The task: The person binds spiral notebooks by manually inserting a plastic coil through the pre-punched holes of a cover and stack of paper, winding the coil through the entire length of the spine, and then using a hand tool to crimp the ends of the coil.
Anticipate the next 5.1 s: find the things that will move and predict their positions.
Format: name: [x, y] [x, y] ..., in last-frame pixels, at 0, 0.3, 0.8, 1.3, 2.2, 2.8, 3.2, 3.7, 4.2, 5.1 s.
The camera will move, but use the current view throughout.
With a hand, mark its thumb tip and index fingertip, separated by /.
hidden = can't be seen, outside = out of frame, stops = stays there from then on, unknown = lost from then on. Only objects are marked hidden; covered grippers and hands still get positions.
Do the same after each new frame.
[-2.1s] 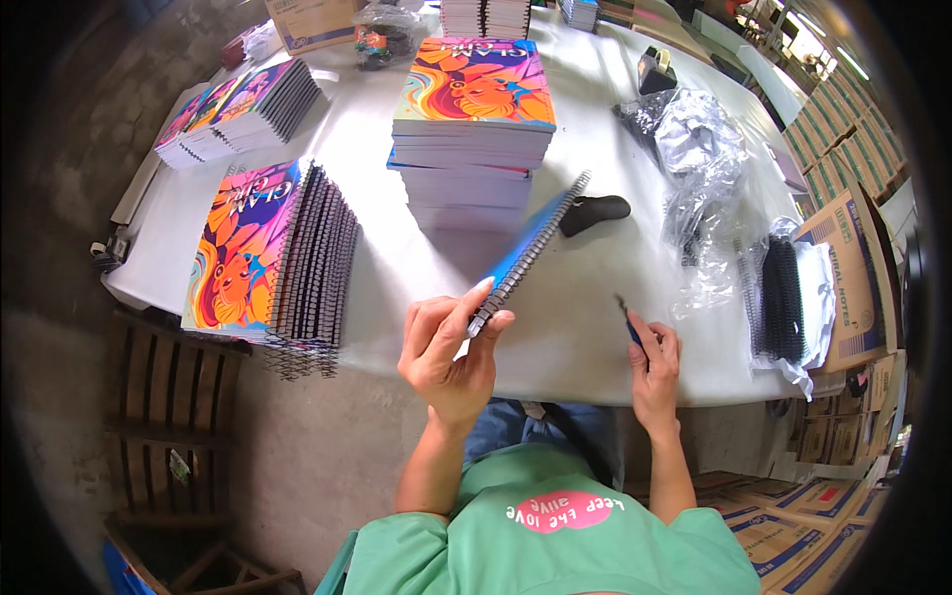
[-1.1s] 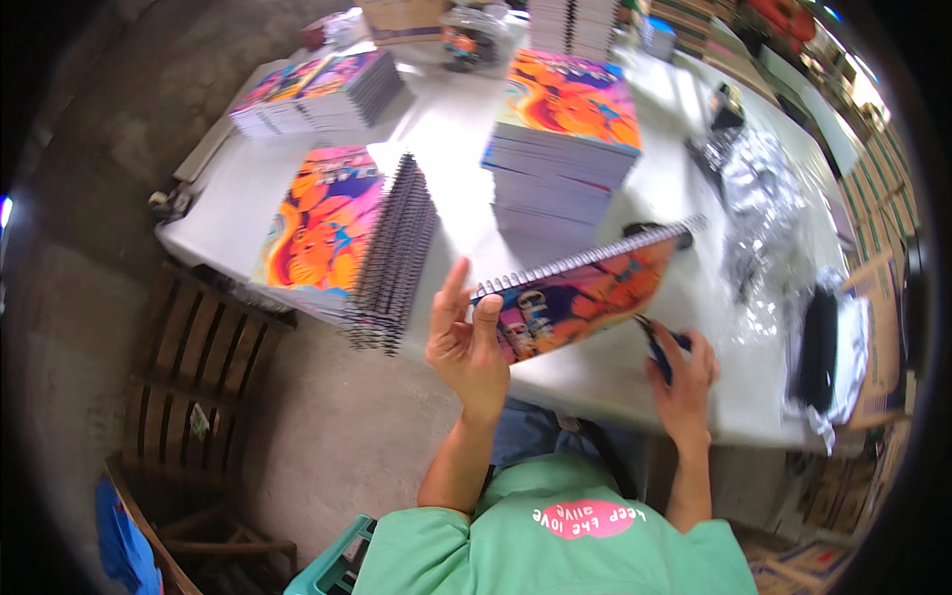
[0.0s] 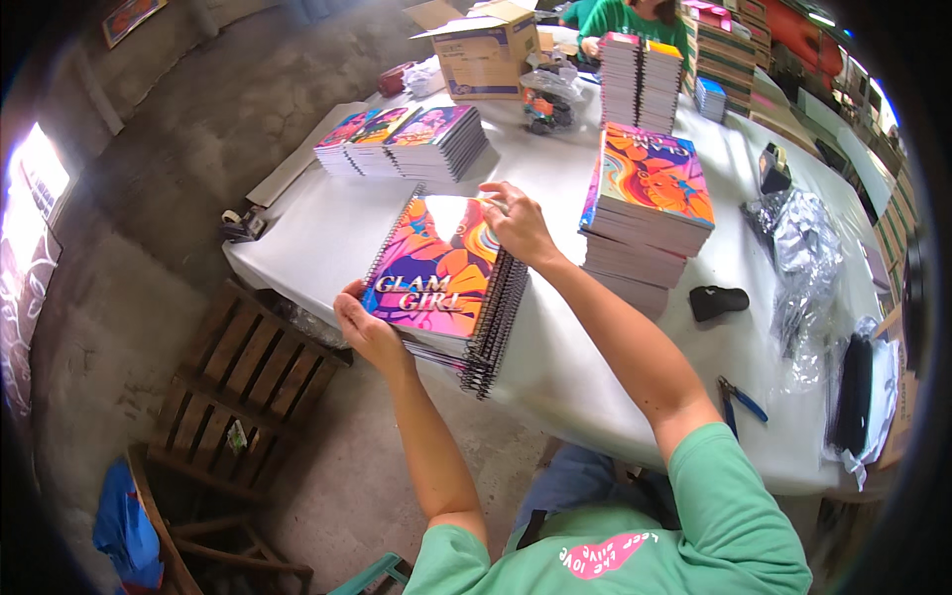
Glam Girl notebook: [653, 173] [653, 173] [661, 172] [701, 153] [673, 386] [679, 374] [690, 373] stops
black spiral coil: hidden hidden hidden hidden hidden hidden [853, 368] [781, 403] [771, 410] [796, 419]
left hand: [337, 298]/[357, 284] [318, 339]/[318, 304] [616, 239]/[613, 186] [623, 243]/[611, 192] [681, 379]/[649, 355] [696, 373]/[682, 368] [703, 377]/[696, 366] [713, 397]/[710, 380] [725, 403]/[719, 387] [729, 397]/[716, 385]
right hand: [486, 205]/[484, 188] [568, 191]/[577, 145] [687, 194]/[689, 206] [747, 175]/[754, 157] [684, 413]/[694, 392] [818, 349]/[822, 339] [859, 333]/[870, 294] [758, 400]/[758, 383] [746, 411]/[748, 404] [741, 416]/[750, 380]

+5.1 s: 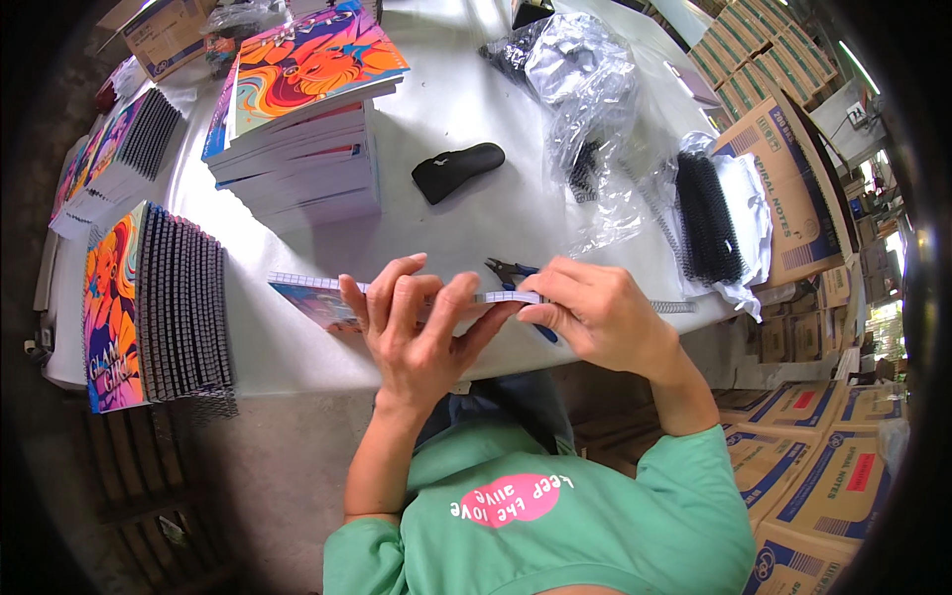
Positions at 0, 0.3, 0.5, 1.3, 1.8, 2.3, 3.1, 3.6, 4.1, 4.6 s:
Glam Girl notebook: [402, 300] [401, 299] [398, 295] [387, 314] [380, 314] [388, 314] [409, 319] [416, 316] [407, 321] [423, 316]
black rubber pad: [457, 171] [457, 171] [457, 171] [555, 332] [549, 345] [493, 256] [441, 296] [425, 235] [461, 277] [348, 267]
black spiral coil: [622, 305] [587, 298] [569, 306] hidden hidden [552, 311] [528, 312] [484, 296] [479, 309] [445, 294]
left hand: [501, 299]/[468, 295] [493, 298]/[466, 286] [493, 308]/[465, 292] [500, 328]/[447, 337] [499, 336]/[444, 319] [474, 330]/[388, 270] [453, 336]/[371, 297] [430, 321]/[342, 291] [406, 312]/[304, 273] [411, 322]/[311, 277]
right hand: [527, 321]/[521, 271] [560, 302]/[549, 278] [551, 295]/[527, 301] [558, 337]/[542, 304] [546, 327]/[544, 323] [499, 278]/[479, 269] [473, 284]/[451, 291] [438, 254]/[411, 250] [418, 253]/[380, 242] [383, 259]/[347, 254]

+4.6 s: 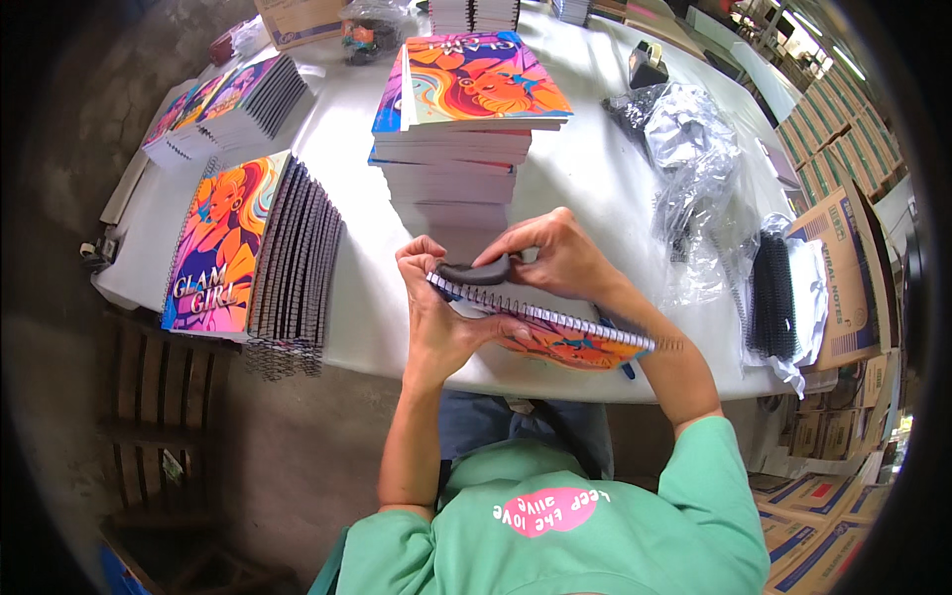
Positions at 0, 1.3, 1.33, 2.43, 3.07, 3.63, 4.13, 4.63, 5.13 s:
Glam Girl notebook: [541, 327] [527, 275] [528, 275] [174, 235] [223, 241] stops
Glam Girl notebook: [482, 77] [482, 77] [482, 77] [482, 77] [482, 77] [490, 74] [506, 72] [522, 14] [509, 314]
blue-handled pliers: [622, 354] [540, 399] [539, 400] hidden [636, 336] stops
black rubber pad: [478, 271] [543, 229] stops
black spiral coil: [553, 315] [539, 262] [539, 262] [273, 254] [266, 245] stops
left hand: [528, 331]/[445, 270] [481, 322]/[487, 307] [481, 322]/[484, 306] [106, 359]/[113, 318] [137, 395]/[133, 347] [487, 153]/[432, 109] [498, 160]/[427, 92] [504, 170]/[446, 101] [439, 328]/[411, 291]
right hand: [511, 271]/[483, 258] [550, 413]/[525, 366] [550, 411]/[519, 369] [223, 141]/[252, 87] [277, 161]/[280, 77] [536, 85]/[550, 97] [553, 78]/[560, 71] [591, 21]/[595, 5] [554, 332]/[584, 276]

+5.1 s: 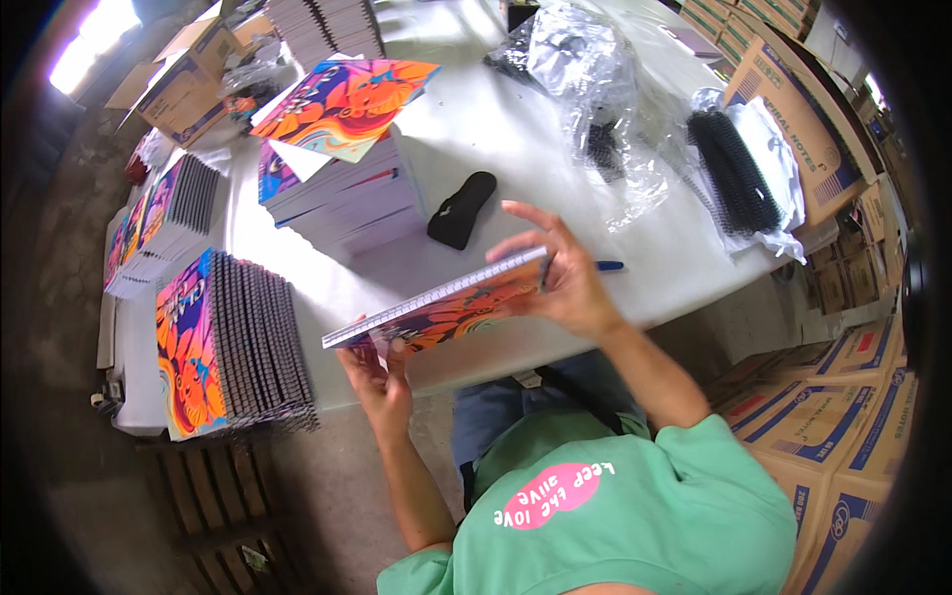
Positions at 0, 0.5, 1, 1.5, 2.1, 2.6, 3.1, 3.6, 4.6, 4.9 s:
Glam Girl notebook: [443, 308] [446, 334] [459, 322] [459, 308] [456, 314] [454, 312] [452, 305] [448, 319] [435, 330] [433, 329]
black rubber pad: [463, 210] [463, 210] [463, 210] [463, 210] [463, 210] [463, 210] [463, 210] [463, 210] [583, 305] [546, 264]
black spiral coil: hidden hidden hidden [608, 255] [603, 259] [597, 274] [624, 255] [599, 289] [621, 315] [607, 319]
left hand: [397, 344]/[359, 322] [469, 325]/[437, 310] [509, 317]/[493, 296] [533, 307]/[501, 295] [530, 306]/[504, 298] [529, 298]/[511, 278] [530, 296]/[494, 260] [534, 308]/[479, 319] [538, 316]/[473, 333] [538, 324]/[464, 303]
right hand: [494, 306]/[498, 242] [510, 337]/[511, 304] [664, 135]/[660, 110] [582, 273]/[558, 262] [575, 273]/[562, 267] [562, 295]/[564, 272] [570, 290]/[563, 268] [587, 283]/[561, 293] [572, 284]/[560, 288] [555, 287]/[529, 286]

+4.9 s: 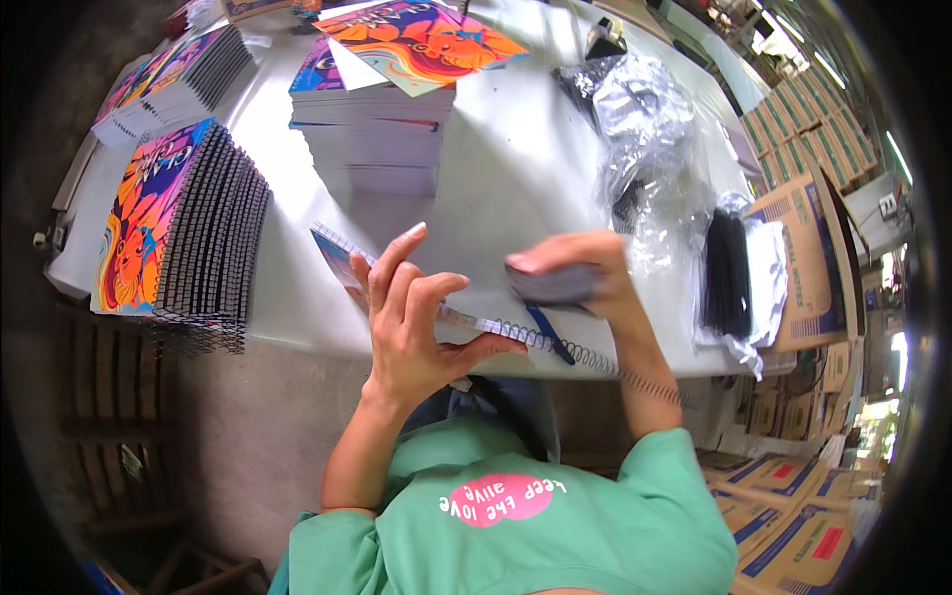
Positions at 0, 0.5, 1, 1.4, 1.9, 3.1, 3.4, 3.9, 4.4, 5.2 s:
Glam Girl notebook: [416, 297] [433, 289] [456, 300] [451, 295] [476, 296] [426, 289] [418, 245] [423, 237] [386, 249] [98, 245]
blue-handled pliers: [547, 327] [547, 327] [547, 327] [547, 327] [547, 327] [544, 322] [545, 318] [437, 353] [503, 324] [538, 313]
black rubber pad: [555, 281] [584, 306] [470, 259] [460, 280] [443, 216] [517, 186] stops
black spiral coil: [588, 357] [538, 310] [541, 289] [532, 314] [504, 281] [428, 249] [414, 228] [426, 222] [388, 216] [40, 261]
left hand: [516, 335]/[457, 284] [479, 304]/[410, 267] [452, 291]/[397, 271] [455, 290]/[382, 250] [441, 284]/[370, 246] [353, 262]/[346, 267] [377, 289]/[350, 270] [396, 292]/[371, 277] [340, 280]/[308, 262] [56, 360]/[28, 364]
right hand: [547, 306]/[528, 295] [527, 281]/[505, 268] [499, 241]/[481, 240] [485, 261]/[452, 244] [474, 242]/[437, 226] [546, 282]/[550, 235] [524, 340]/[541, 298] [458, 386]/[428, 331] [500, 350]/[499, 296] [195, 66]/[207, 34]

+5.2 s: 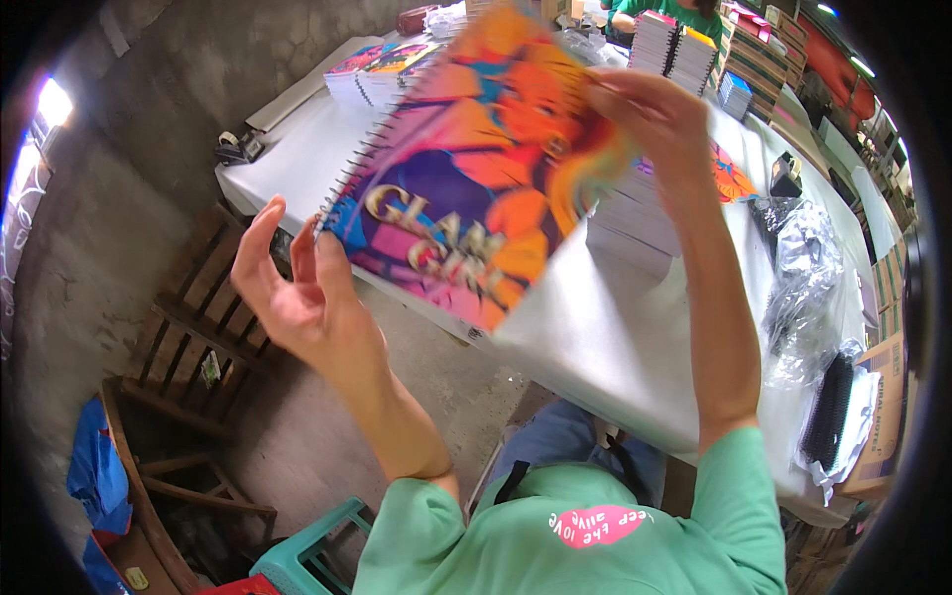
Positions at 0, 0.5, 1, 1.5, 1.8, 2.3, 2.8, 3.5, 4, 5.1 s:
Glam Girl notebook: [473, 176] [450, 191] [455, 176] stops
Glam Girl notebook: [726, 176] [726, 176] [726, 176] [718, 157] [718, 263] [637, 330] [642, 348] [646, 338] [653, 340] [653, 344]
black spiral coil: [372, 137] [404, 157] [405, 152] [405, 152] [405, 152] hidden hidden hidden hidden hidden
left hand: [333, 232]/[279, 209] [334, 205]/[359, 191] [363, 322]/[343, 230] [712, 224]/[684, 166] [654, 257]/[611, 183] [619, 335]/[592, 290] [709, 384]/[701, 360] [710, 382]/[721, 351] [718, 381]/[730, 345] [715, 379]/[700, 355]
right hand: [601, 105]/[604, 83] [521, 118]/[510, 126] [688, 94]/[707, 72] [753, 179]/[755, 170] [797, 272]/[800, 246] [666, 366]/[688, 338] [816, 399]/[819, 387] [785, 397]/[789, 370] [742, 392]/[742, 371] [744, 397]/[756, 368]

